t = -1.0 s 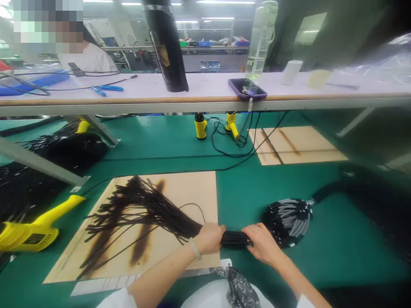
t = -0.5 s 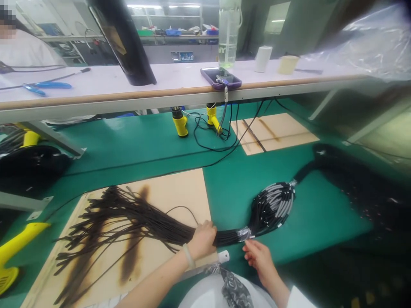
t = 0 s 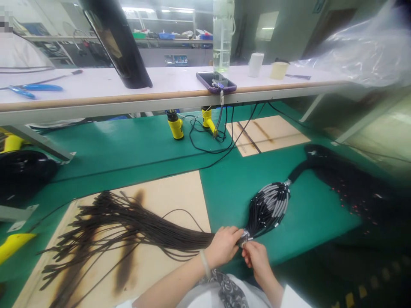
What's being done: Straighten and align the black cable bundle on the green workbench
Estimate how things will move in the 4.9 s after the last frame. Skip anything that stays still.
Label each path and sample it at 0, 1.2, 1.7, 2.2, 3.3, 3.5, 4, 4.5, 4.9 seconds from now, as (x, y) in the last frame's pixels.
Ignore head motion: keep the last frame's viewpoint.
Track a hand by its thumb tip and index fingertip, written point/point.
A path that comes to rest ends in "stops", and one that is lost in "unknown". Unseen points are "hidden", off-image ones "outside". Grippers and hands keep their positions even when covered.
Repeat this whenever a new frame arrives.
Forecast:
black cable bundle with gray sleeves: (267, 208) (268, 207) (268, 207) (269, 206) (268, 189) stops
clear plastic wrap strip: (245, 238) (241, 242) (234, 227) (233, 236) (249, 194) (260, 143) (238, 98) hidden hidden
left hand: (237, 248)/(245, 236) (237, 225)/(236, 227) (236, 220)/(236, 230) (236, 222)/(234, 226) (251, 187)/(246, 188) (258, 123)/(254, 129) (240, 74)/(241, 73) (235, 77)/(239, 76) (233, 82)/(239, 83)
right hand: (242, 242)/(243, 253) (244, 255)/(244, 261) (233, 253)/(226, 251) (237, 236)/(237, 245) unknown

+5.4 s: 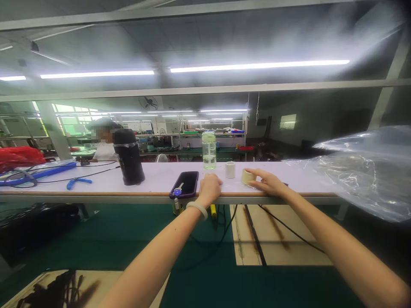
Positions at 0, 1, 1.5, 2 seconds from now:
left hand: (215, 185)/(222, 185) (234, 197)/(238, 187) outside outside
right hand: (251, 182)/(246, 170) (343, 285)/(348, 277) outside outside

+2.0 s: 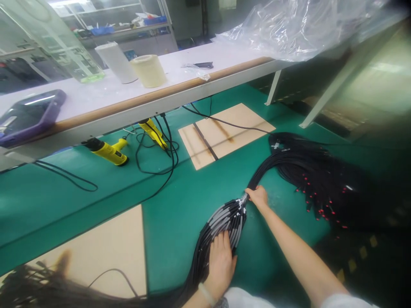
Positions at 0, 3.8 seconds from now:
black cable bundle with gray sleeves: (223, 227) (206, 259)
left hand: (230, 252)/(228, 231) outside
right hand: (248, 188)/(253, 189) (210, 291)/(213, 294)

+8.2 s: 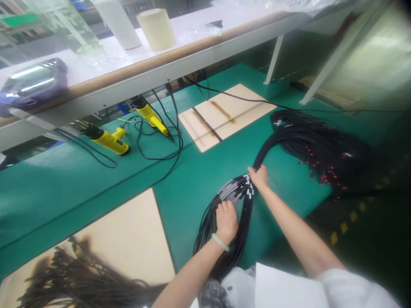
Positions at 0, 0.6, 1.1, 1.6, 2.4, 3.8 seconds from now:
black cable bundle with gray sleeves: (228, 210) (229, 208) (229, 208) (232, 218) (231, 220) (231, 224)
left hand: (229, 217)/(230, 206) (231, 216)/(230, 206) (230, 222)/(229, 214) (209, 270)/(215, 256) (216, 226)/(218, 211) (193, 273)/(193, 266)

